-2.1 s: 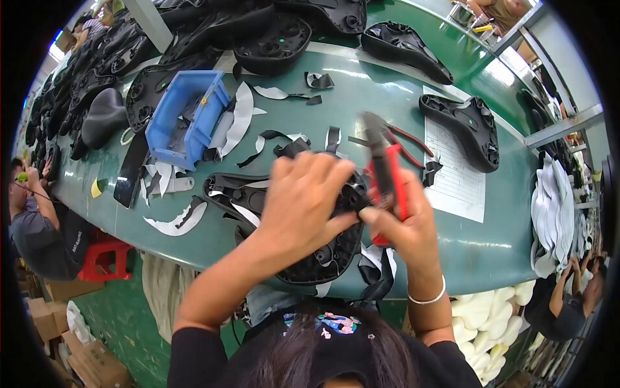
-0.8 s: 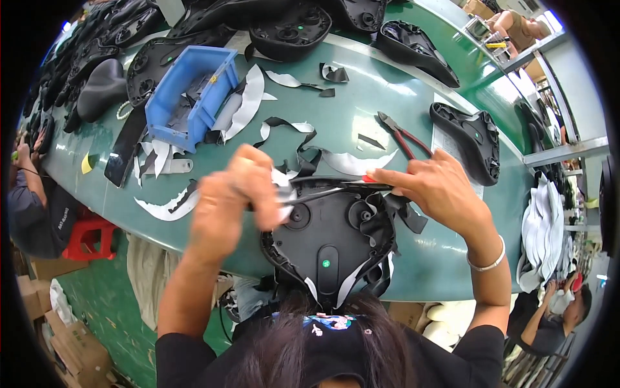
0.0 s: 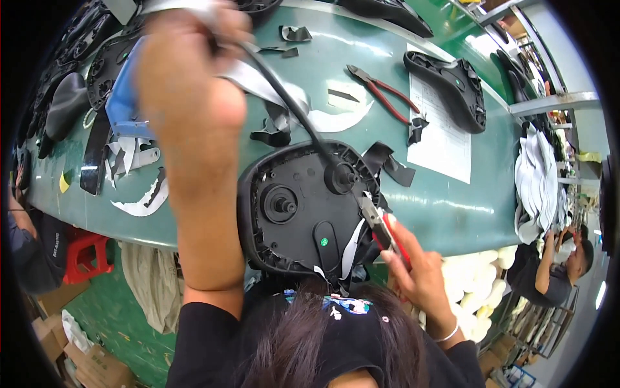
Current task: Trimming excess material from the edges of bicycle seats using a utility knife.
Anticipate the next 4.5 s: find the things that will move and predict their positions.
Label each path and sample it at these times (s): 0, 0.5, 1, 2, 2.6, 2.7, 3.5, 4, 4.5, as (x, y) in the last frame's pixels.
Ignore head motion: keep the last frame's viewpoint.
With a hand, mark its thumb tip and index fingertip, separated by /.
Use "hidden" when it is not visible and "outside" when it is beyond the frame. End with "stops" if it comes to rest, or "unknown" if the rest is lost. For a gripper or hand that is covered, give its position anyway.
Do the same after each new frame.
red utility knife: (383, 233) (380, 124) (352, 184) (397, 21) (375, 126) (364, 140) (359, 218) (419, 110) (354, 167)
black bicycle seat: (308, 213) (296, 176) (276, 169) hidden hidden hidden hidden hidden hidden
black bicycle seat: (392, 12) (392, 12) (392, 12) outside (308, 119) (294, 138) (272, 182) (262, 192) (277, 199)
black and white trim strip: (276, 87) (224, 109) stops
left hand: (189, 14)/(201, 29) (323, 176)/(297, 181) (330, 182)/(319, 184) outside (254, 62)/(283, 83) (269, 77)/(290, 95) (243, 121)/(240, 121) (210, 168)/(184, 157) (322, 146)/(313, 148)
right hand: (385, 257)/(391, 220) (359, 139)/(383, 113) (370, 217)/(363, 178) (382, 14)/(385, 14) (372, 137)/(362, 111) (360, 147)/(348, 120) (360, 242)/(364, 203) (386, 133)/(392, 107) (374, 188)/(367, 151)

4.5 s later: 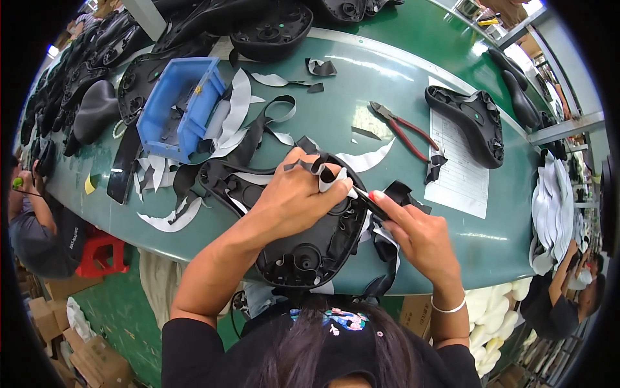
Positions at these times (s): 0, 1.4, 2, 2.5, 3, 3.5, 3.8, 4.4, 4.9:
red utility knife: (373, 204) (398, 216) (402, 261) (512, 149) (415, 194) (396, 185) (377, 239) (327, 173) (339, 173)
black bicycle seat: (300, 225) (340, 242) (397, 18) stops
black bicycle seat: (472, 122) (472, 122) (472, 122) (468, 127) (337, 165) (304, 187) (303, 201) (289, 225) (290, 225)
black and white trim strip: (325, 175) (312, 183) (232, 115) (362, 119) hidden hidden hidden hidden hidden
left hand: (345, 184)/(336, 184) (270, 161)/(273, 149) (263, 119)/(268, 109) (361, 158)/(362, 148) (309, 123)/(314, 123) (320, 127)/(313, 128) (285, 139)/(284, 144) (256, 383)/(280, 382) (347, 336)/(335, 332)
right hand: (391, 224)/(386, 189) (423, 240)/(405, 208) (407, 277)/(422, 243) (504, 144)/(507, 147) (405, 201)/(410, 188) (409, 204)/(384, 174) (378, 262)/(382, 227) (333, 196)/(332, 156) (338, 193)/(343, 159)

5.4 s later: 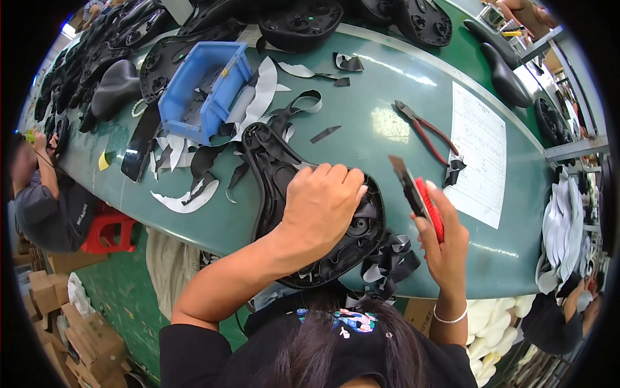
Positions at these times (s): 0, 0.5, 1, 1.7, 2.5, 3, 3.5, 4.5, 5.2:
red utility knife: (421, 204) (394, 234) (403, 218) (383, 234) (389, 173) (423, 218) (411, 273) (521, 88) (437, 198)
black bicycle seat: (315, 218) (321, 218) (319, 220) (320, 209) (356, 234) (347, 244) (399, 47) stops
black bicycle seat: (507, 80) (507, 80) (507, 80) (507, 80) (507, 80) (507, 80) (507, 80) (493, 51) (398, 162)
black and white trim strip: hidden hidden (372, 169) (290, 145) (272, 209) (353, 193) (289, 92) (374, 89) (374, 89)
left hand: (362, 191)/(346, 190) (345, 192)/(325, 203) (368, 192)/(341, 189) (210, 84)/(243, 109) (223, 182)/(279, 226) (370, 184)/(357, 173) (292, 95)/(289, 88) (384, 110)/(387, 98) (352, 126)/(349, 125)
right hand: (417, 218)/(427, 184) (411, 258)/(398, 225) (410, 240)/(403, 202) (392, 255)/(394, 218) (422, 180)/(397, 160) (440, 242)/(429, 208) (404, 289)/(418, 259) (514, 78)/(507, 73) (423, 216)/(434, 183)

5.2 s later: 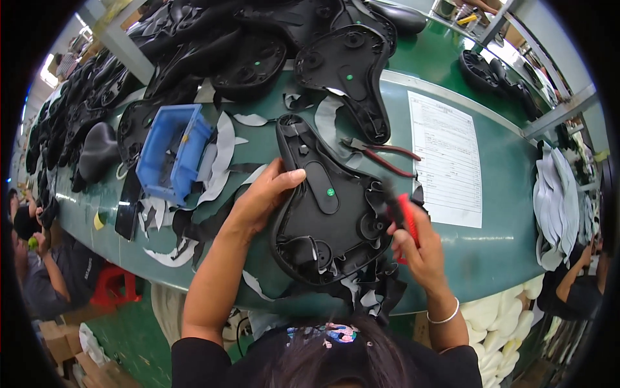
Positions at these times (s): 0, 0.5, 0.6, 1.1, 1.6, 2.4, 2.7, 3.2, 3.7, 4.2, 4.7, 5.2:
red utility knife: (403, 219) (389, 221) (372, 233) (339, 206) (410, 210) (363, 275) (357, 240) (385, 295) (333, 191) (359, 251) (357, 237) (381, 276)
black bicycle seat: (325, 213) (294, 211) (292, 218) (274, 255) (267, 267) (282, 265) (287, 259) (288, 273) (279, 240) (281, 237) (285, 272) (308, 270)
black and white trim strip: hidden hidden hidden hidden hidden hidden hidden hidden hidden (281, 194) (227, 239) (294, 216)
left hand: (302, 171)/(306, 165) (289, 160)/(293, 155) (277, 165)/(281, 164) (245, 214)/(249, 202) (330, 232)/(306, 230) (272, 188)/(283, 193) (295, 207)/(279, 204) (280, 226)/(266, 236) (313, 224)/(308, 202) (266, 184)/(262, 176) (134, 200)/(155, 229) (252, 115)/(267, 153)
right hand: (390, 240)/(399, 205) (408, 239)/(378, 213) (383, 258)/(373, 224) (340, 218)/(352, 173) (390, 228)/(406, 196) (374, 295)/(368, 262) (382, 263)/(356, 234) (382, 307)/(387, 268) (325, 215)/(330, 190) (378, 269)/(364, 239) (386, 254)/(359, 232) (389, 299)/(386, 269)

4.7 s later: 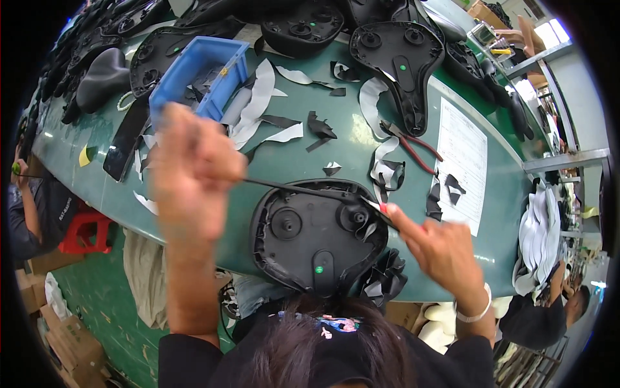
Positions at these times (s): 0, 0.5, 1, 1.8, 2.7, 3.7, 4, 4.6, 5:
red utility knife: (387, 215) (398, 258) (458, 186) (488, 99) (399, 185) (414, 187) (415, 211) (396, 200) (402, 189)
black bicycle seat: (320, 238) (325, 240) (307, 156) outside hidden hidden hidden hidden hidden
black bicycle seat: (465, 63) (465, 63) (465, 63) (468, 70) (312, 172) (307, 222) (313, 221) (329, 204) (325, 193)
black and white trim strip: (281, 186) (368, 176) hidden hidden hidden hidden hidden hidden hidden
black and white trim strip: hidden hidden hidden hidden hidden hidden (352, 197) (354, 156) (304, 142)
left hand: (166, 113)/(184, 157) (362, 61)/(357, 104) (281, 94)/(281, 103) (370, 105)/(362, 108) (334, 114)/(323, 117) (355, 205)/(349, 167) (366, 190)/(336, 194) (360, 158)/(358, 142) (258, 100)/(302, 111)
right hand: (410, 238)/(392, 211) (401, 283)/(405, 252) (445, 192)/(440, 191) (480, 91)/(477, 93) (410, 206)/(389, 177) (397, 209)/(408, 176) (412, 227)/(421, 193) (401, 223)/(408, 188) (422, 210)/(413, 181)

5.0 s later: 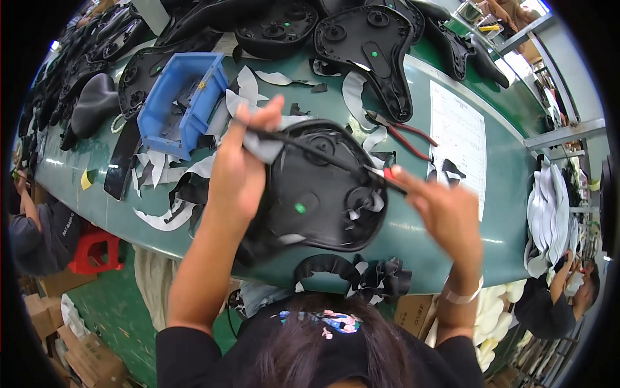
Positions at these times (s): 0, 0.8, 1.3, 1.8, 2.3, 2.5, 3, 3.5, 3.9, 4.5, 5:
red utility knife: (393, 180) (423, 202) (405, 278) (427, 235) (388, 226) (379, 182) (454, 61) (499, 118) (501, 157) (522, 104) (445, 9)
black bicycle seat: (315, 192) (350, 232) (337, 241) (321, 213) (316, 211) (321, 212) outside outside stops
black bicycle seat: (449, 48) (449, 48) (449, 48) (449, 48) (449, 48) (449, 48) (444, 38) (477, 78) (488, 97) (505, 83) (505, 83)
black and white trim strip: (286, 144) (398, 165) (280, 170) (298, 105) hidden hidden hidden hidden hidden hidden hidden
left hand: (236, 108)/(281, 113) (400, 173)/(395, 172) (57, 113)/(71, 107) (281, 106)/(263, 79) (244, 108)/(218, 97) (288, 168)/(268, 153) outside (169, 19)/(159, 28) (179, 24)/(172, 39) outside (345, 69)/(364, 40)
right hand: (416, 200)/(403, 172) (428, 219)/(418, 187) (400, 301)/(415, 268) (416, 250)/(424, 229) (386, 244)/(398, 202) (356, 211)/(377, 177) (441, 63)/(456, 69) (494, 128)/(498, 123) (493, 166)/(498, 157) (509, 98)/(514, 92) (435, 3)/(438, 4)

